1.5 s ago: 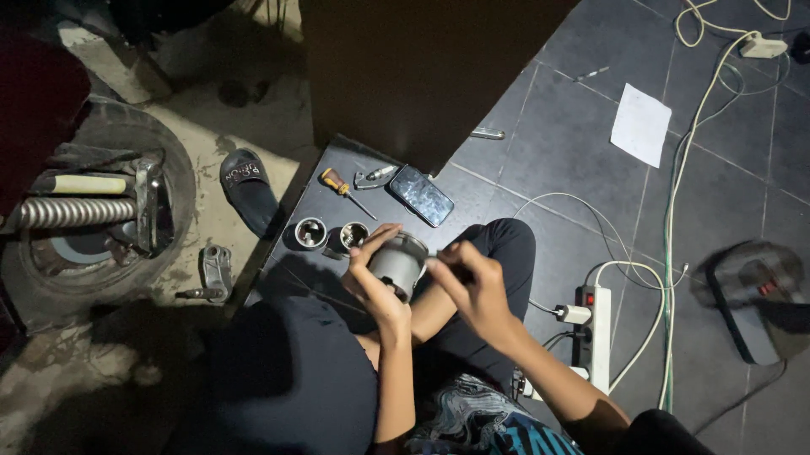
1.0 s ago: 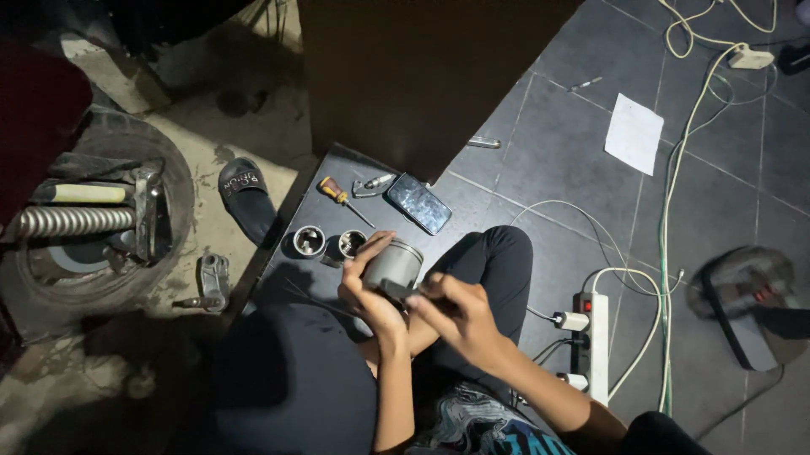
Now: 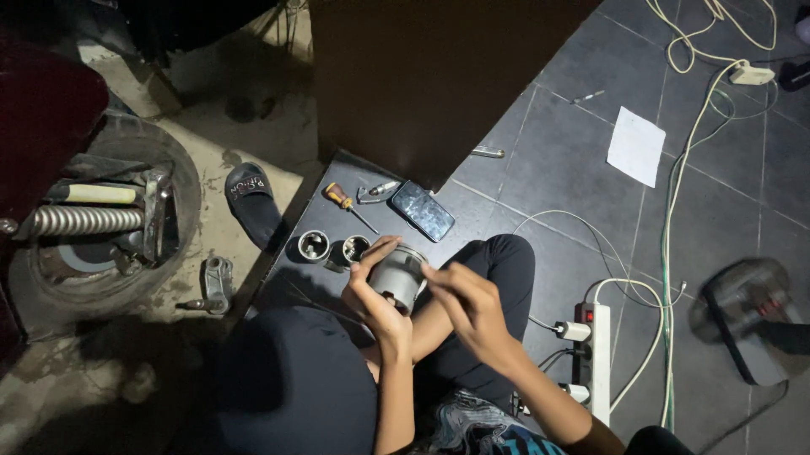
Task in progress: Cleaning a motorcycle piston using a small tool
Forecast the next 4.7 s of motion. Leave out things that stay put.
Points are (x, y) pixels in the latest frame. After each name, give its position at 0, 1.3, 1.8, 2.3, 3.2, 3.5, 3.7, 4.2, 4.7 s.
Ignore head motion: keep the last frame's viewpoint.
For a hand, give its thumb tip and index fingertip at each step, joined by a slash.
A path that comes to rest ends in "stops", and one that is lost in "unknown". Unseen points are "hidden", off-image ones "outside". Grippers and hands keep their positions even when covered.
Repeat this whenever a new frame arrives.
small dark brush: (428, 274) (425, 299) (425, 273) (427, 274) (426, 268) (433, 267) (433, 269) (427, 283) (426, 266)
right hand: (434, 286)/(423, 278) (426, 309)/(421, 293) (421, 282)/(418, 271) (427, 283)/(420, 264) (426, 279)/(418, 266) (432, 279)/(424, 266) (433, 282)/(426, 266) (427, 295)/(420, 277) (425, 279)/(418, 264)

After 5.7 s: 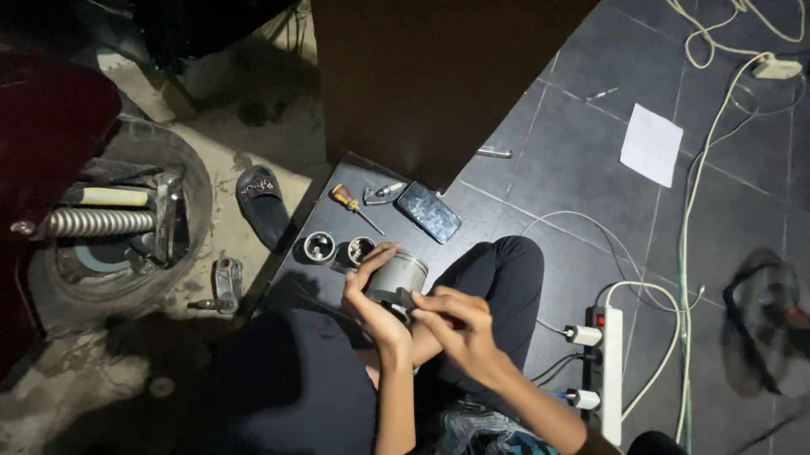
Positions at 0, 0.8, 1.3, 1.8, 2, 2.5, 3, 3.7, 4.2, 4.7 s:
grey metal piston: (397, 281) (373, 290) (375, 291) (374, 290) (375, 287) (377, 290) (381, 288) (385, 284) (385, 286) (394, 281)
small dark brush: (416, 305) (390, 265) (404, 278) (396, 307) (392, 313) (406, 283) (414, 276) (405, 295) (416, 269) (425, 313)
left hand: (350, 275)/(398, 255) (340, 279)/(372, 256) (340, 278)/(375, 253) (336, 280)/(374, 255) (332, 283)/(376, 261) (338, 283)/(378, 260) (347, 274)/(383, 250) (342, 274)/(384, 254) (346, 274)/(384, 260) (350, 273)/(394, 254)
right hand: (415, 315)/(411, 299) (387, 271)/(388, 268) (402, 287)/(401, 286) (394, 315)/(393, 315) (395, 323)/(389, 319) (407, 297)/(401, 294) (412, 284)/(408, 279) (406, 307)/(408, 317) (416, 281)/(411, 266) (422, 323)/(420, 313)

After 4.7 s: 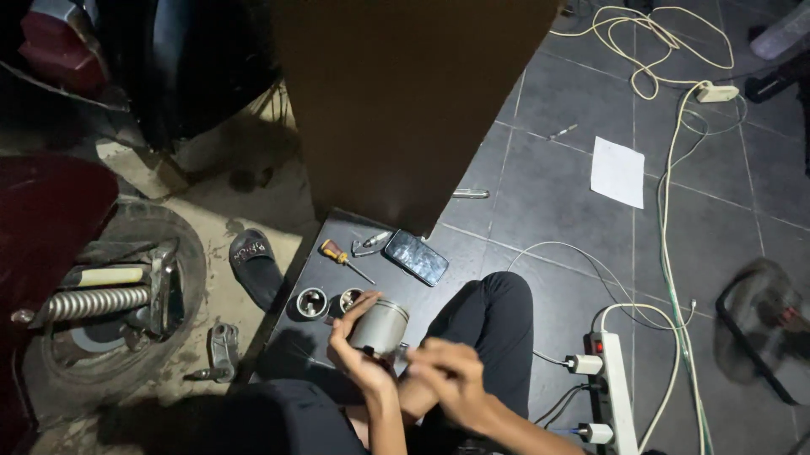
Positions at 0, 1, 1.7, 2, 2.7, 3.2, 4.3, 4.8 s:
small dark brush: (411, 356) (412, 312) (399, 347) (399, 332) (388, 346) (401, 314) (396, 334) (394, 351)
left hand: (336, 325)/(378, 302) (378, 309)/(385, 301) (362, 315)/(374, 302) (360, 316)/(377, 305) (347, 317)/(360, 305) (341, 324)/(367, 305) (339, 323)/(362, 308) (351, 319)/(364, 306)
right hand: (409, 367)/(407, 358) (412, 325)/(407, 311) (400, 357)/(391, 342) (399, 344)/(396, 334) (391, 358)/(385, 343) (402, 322)/(397, 312) (400, 345)/(396, 331) (397, 363)/(391, 346)

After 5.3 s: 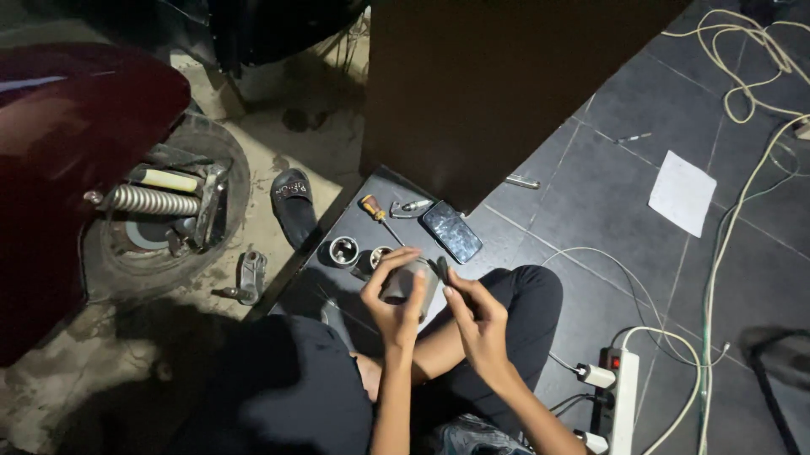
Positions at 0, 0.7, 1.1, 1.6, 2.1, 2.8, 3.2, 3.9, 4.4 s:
small dark brush: (448, 281) (454, 273) (432, 300) (437, 278) (438, 269) (442, 272) (430, 296) (436, 274) (426, 301)
left hand: (418, 269)/(420, 256) (415, 262)/(424, 252) (398, 263)/(408, 259) (397, 266)/(406, 261) (403, 257)/(406, 259) (405, 260)/(413, 257) (403, 258)/(412, 256) (402, 257)/(409, 255) (401, 241)/(385, 251)
right hand: (448, 294)/(448, 276) (453, 286)/(450, 268) (427, 310)/(425, 297) (434, 285)/(433, 275) (439, 278)/(439, 272) (437, 285)/(436, 277) (425, 305)/(424, 292) (434, 280)/(430, 271) (423, 310)/(421, 297)

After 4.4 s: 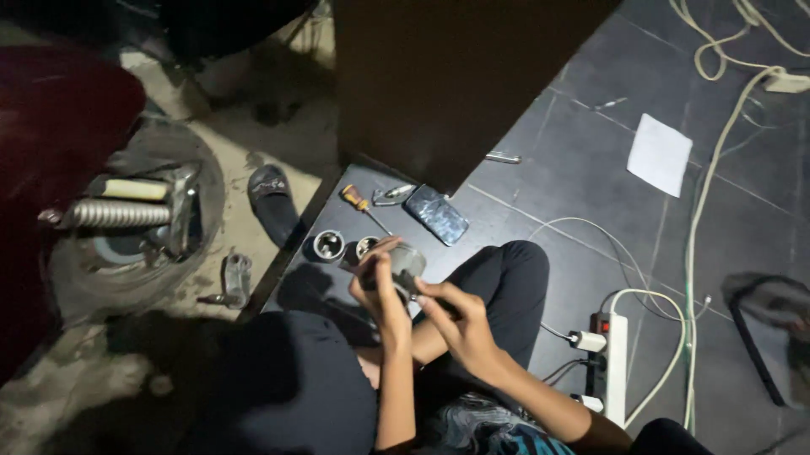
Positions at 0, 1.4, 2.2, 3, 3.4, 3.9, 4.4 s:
small dark brush: (419, 289) (425, 264) (425, 266) (419, 288) (428, 276) (416, 284) (423, 267)
left hand: (388, 231)/(373, 242) (391, 252)/(397, 248) (388, 250)/(398, 246) (385, 247)/(395, 244) (385, 251)/(396, 247) (381, 252)/(393, 245) (388, 250)/(399, 245)
right hand: (417, 299)/(413, 286) (424, 272)/(420, 261) (426, 273)/(421, 266) (416, 300)/(413, 286) (427, 283)/(425, 278) (413, 291)/(409, 281) (423, 278)/(419, 267)

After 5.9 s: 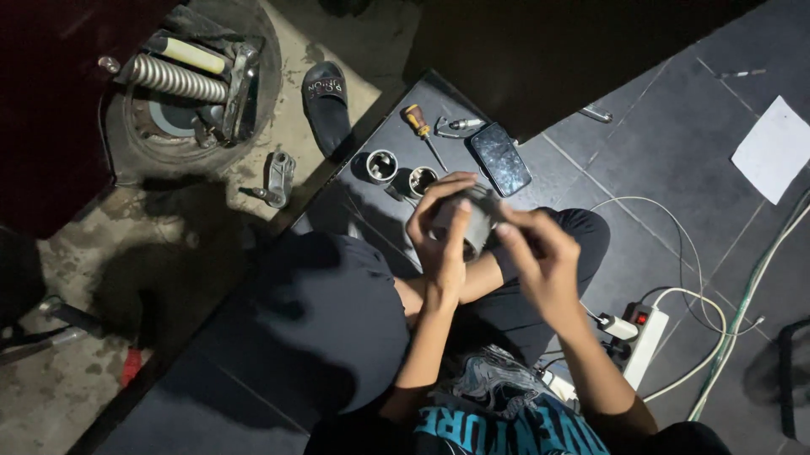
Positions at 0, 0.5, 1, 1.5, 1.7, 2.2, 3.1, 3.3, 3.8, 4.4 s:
grey metal piston: (467, 221) (472, 231) (473, 235) (476, 226) (478, 224) (474, 224) (469, 206) (461, 202) (471, 210) (463, 211)
small dark brush: (502, 219) (497, 252) (509, 224) (492, 242) (497, 235) (510, 217) (546, 205) (516, 212) (517, 213) (490, 247)
left hand: (467, 196)/(475, 186) (450, 208)/(480, 199) (451, 205)/(479, 198) (451, 198)/(480, 195) (457, 193)/(486, 192) (459, 193)/(484, 190) (432, 186)/(444, 185) (416, 197)/(434, 191) (435, 187)/(463, 185) (425, 192)/(459, 180)
right hand: (499, 225)/(499, 213) (490, 262)/(486, 249) (509, 233)/(505, 222) (487, 250)/(481, 239) (492, 242)/(491, 231) (508, 224)/(507, 214) (552, 209)/(552, 206) (529, 223)/(530, 216) (525, 225)/(527, 216) (483, 256)/(493, 259)

